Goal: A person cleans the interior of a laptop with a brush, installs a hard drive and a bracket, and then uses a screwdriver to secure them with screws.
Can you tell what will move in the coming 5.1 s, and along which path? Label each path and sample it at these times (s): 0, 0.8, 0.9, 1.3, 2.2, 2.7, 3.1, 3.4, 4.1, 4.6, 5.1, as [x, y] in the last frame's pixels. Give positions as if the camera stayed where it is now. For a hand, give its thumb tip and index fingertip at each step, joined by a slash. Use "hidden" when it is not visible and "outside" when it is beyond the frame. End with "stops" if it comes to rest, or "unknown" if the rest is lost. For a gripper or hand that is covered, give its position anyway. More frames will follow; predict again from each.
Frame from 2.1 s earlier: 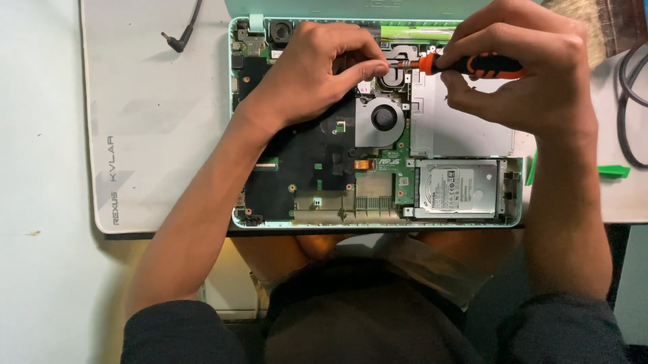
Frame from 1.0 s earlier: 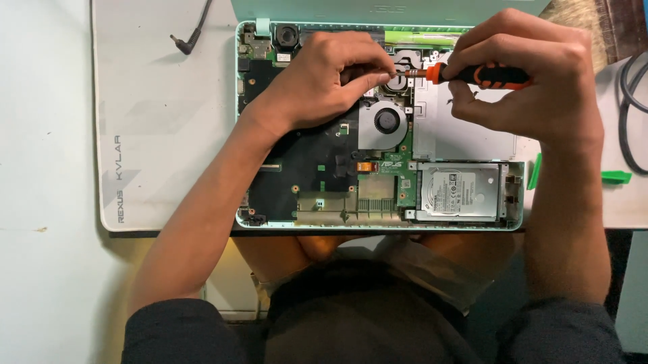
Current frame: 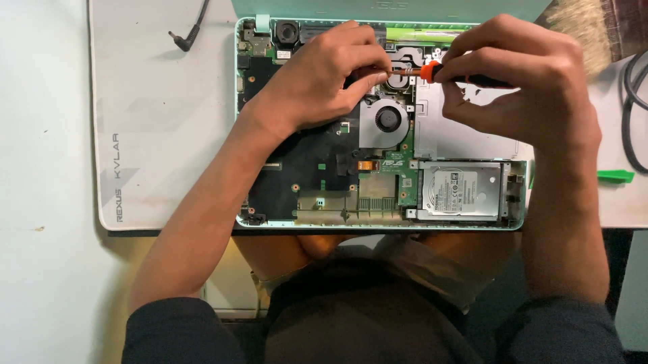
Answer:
orange and black screwdriver: [458, 75] [484, 65] [486, 75] [472, 83] [428, 88] [410, 95] [436, 84] [431, 81] [425, 77] [429, 74] [432, 80]
small black screw: [391, 72] [413, 82] [417, 102] [411, 107] hidden hidden hidden hidden hidden hidden hidden
left hand: [380, 75]/[383, 73] [391, 84]/[405, 58] [386, 88]/[395, 77] [385, 105]/[392, 100] [380, 113]/[387, 107] [388, 111]/[383, 95] [404, 114]/[406, 103] [401, 109]/[410, 94] [409, 110]/[407, 79] [413, 110]/[411, 88] [404, 101]/[415, 91]
right hand: [449, 82]/[446, 73] [477, 68]/[497, 37] [481, 69]/[499, 55] [461, 79]/[478, 67] [430, 64]/[445, 56] [424, 57]/[454, 54] [423, 72]/[456, 66] [409, 75]/[461, 67] [387, 56]/[440, 44] [392, 62]/[483, 71] [418, 78]/[456, 63]

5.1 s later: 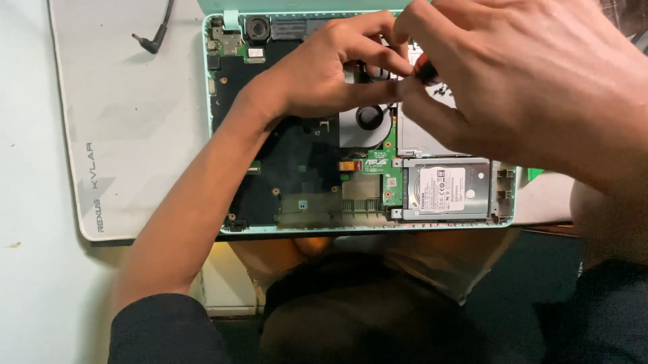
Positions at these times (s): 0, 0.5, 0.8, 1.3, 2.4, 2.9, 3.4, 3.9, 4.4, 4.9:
left hand: [394, 92]/[406, 82] [403, 105]/[407, 84] [394, 106]/[413, 83] [400, 108]/[413, 85] [371, 83]/[403, 75] [373, 84]/[403, 73] [372, 86]/[402, 79] [372, 83]/[403, 79] [377, 85]/[403, 76] [372, 74]/[396, 70]
right hand: [409, 67]/[450, 48] [410, 58]/[435, 53] [396, 61]/[453, 71] [417, 54]/[451, 57] [417, 37]/[483, 66] [402, 40]/[486, 62] [405, 75]/[457, 37] [435, 66]/[466, 60] [410, 77]/[463, 60] [406, 67]/[445, 53]

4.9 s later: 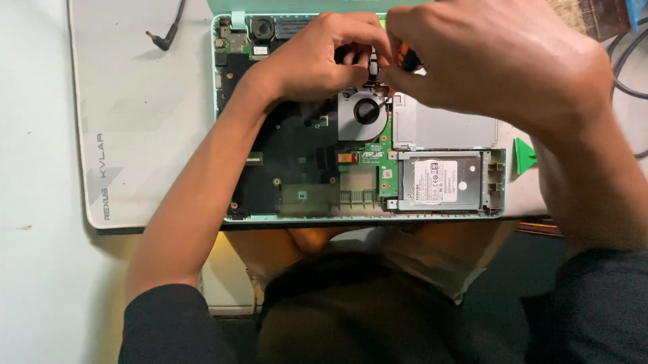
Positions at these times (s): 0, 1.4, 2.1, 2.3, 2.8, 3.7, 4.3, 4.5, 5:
orange and black screwdriver: [408, 59] [570, 33] [548, 39] [545, 40] [552, 37] [482, 55] [482, 45] [483, 44] [483, 27]
small black screw: hidden [465, 80] [465, 80] [465, 80] [470, 79] [396, 81] [404, 67] [402, 65] [399, 24]
left hand: [364, 76]/[386, 71] [365, 69]/[398, 71] [363, 67]/[400, 68] [363, 66]/[399, 68] [365, 66]/[402, 66] [392, 83]/[403, 71] [400, 73]/[395, 69] [400, 70]/[397, 64] [397, 29]/[396, 29]
right hand: [394, 67]/[430, 54] [579, 10]/[599, 1] [546, 15]/[566, 10] [545, 17]/[563, 11] [549, 13]/[567, 11] [483, 53]/[499, 35] [482, 41]/[501, 27] [479, 39]/[502, 23] [468, 38]/[505, 20]

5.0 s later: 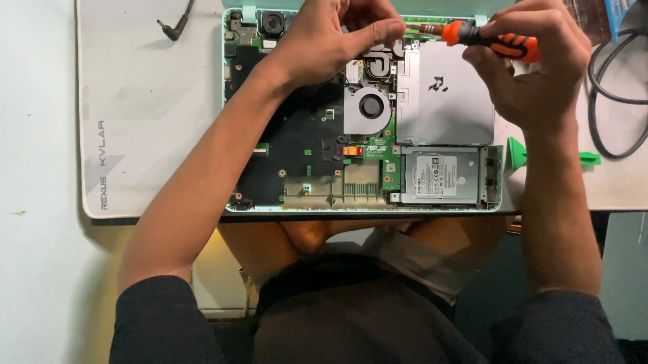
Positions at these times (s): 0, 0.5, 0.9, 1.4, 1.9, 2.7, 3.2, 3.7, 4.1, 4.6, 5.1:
orange and black screwdriver: [476, 36] [475, 44] [472, 51] [483, 46] [461, 114] [447, 122] [449, 124] [450, 124] [448, 125] stops
small black screw: [405, 27] [406, 28] [406, 27] [409, 43] [401, 151] [392, 152] stops
left hand: [401, 34]/[399, 34] [403, 38]/[405, 29] [405, 36]/[406, 26] [405, 55]/[405, 48] [387, 86]/[398, 74] [386, 87]/[394, 78] [386, 88]/[393, 79] [386, 88]/[393, 80] [386, 89]/[394, 80] [384, 90]/[389, 86] [383, 91]/[390, 85]
right hand: [461, 46]/[496, 30] [459, 55]/[491, 29] [456, 62]/[484, 36] [482, 57]/[510, 14] [453, 112]/[462, 97] [435, 126]/[447, 111] [435, 131]/[449, 115] [437, 135]/[450, 119] [437, 134]/[449, 118] [435, 129]/[447, 116] [432, 138]/[443, 121]

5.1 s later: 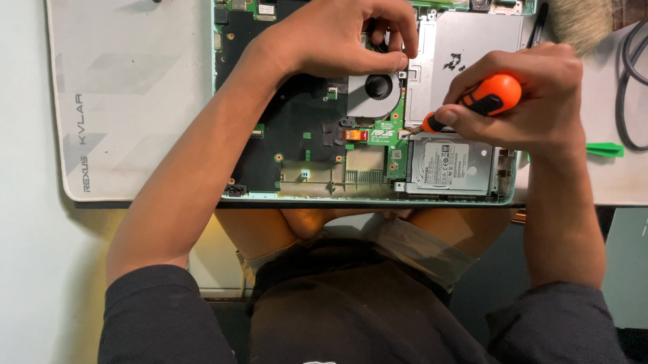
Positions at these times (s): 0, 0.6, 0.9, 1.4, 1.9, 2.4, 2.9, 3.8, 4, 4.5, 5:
orange and black screwdriver: [462, 109] [441, 117] [435, 115] [435, 116] [440, 118] [444, 113] [449, 119] [448, 120] [450, 112] [443, 114] [445, 118]
left hand: [396, 64]/[405, 57] [400, 71]/[407, 64] [397, 114]/[407, 102] [404, 130]/[410, 121] [407, 132]/[424, 124] [410, 133]/[424, 124] [410, 129]/[428, 125] [408, 134]/[425, 134] [422, 129]/[439, 131] [413, 124]/[434, 127] [407, 141]/[438, 135]
right hand: [447, 120]/[461, 101] [436, 128]/[460, 106] [443, 134]/[445, 85] [401, 125]/[488, 106] [414, 127]/[483, 92] [423, 116]/[490, 93] [437, 121]/[472, 90] [420, 125]/[507, 117] [458, 128]/[491, 94] [423, 130]/[483, 92] [397, 129]/[490, 129]

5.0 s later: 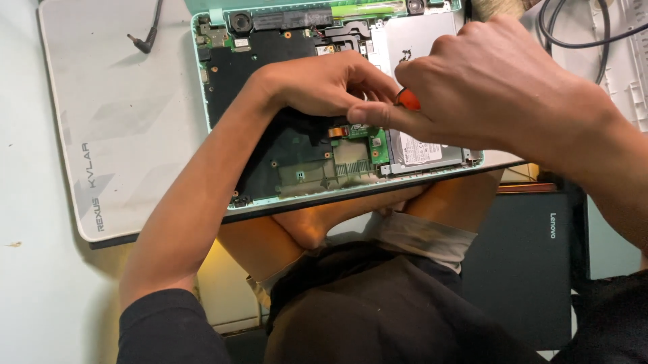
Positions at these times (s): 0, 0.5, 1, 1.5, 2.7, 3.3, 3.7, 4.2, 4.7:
orange and black screwdriver: [406, 99] [404, 93] [404, 92] [402, 93] [404, 98] [404, 101] [398, 111] stops
left hand: [380, 124]/[405, 116] [377, 116]/[403, 115] [384, 119]/[391, 118] [375, 111]/[392, 120] [380, 116]/[388, 119] [380, 125]/[400, 118] [364, 116]/[384, 120] [356, 115]/[389, 116] [356, 115]/[386, 115]
right hand: [369, 115]/[444, 101] [392, 91]/[441, 81] [389, 87]/[420, 77] [385, 102]/[422, 75] [368, 103]/[428, 90] [378, 111]/[427, 86] [414, 106]/[408, 81] [399, 128]/[413, 85] [401, 116]/[426, 102]

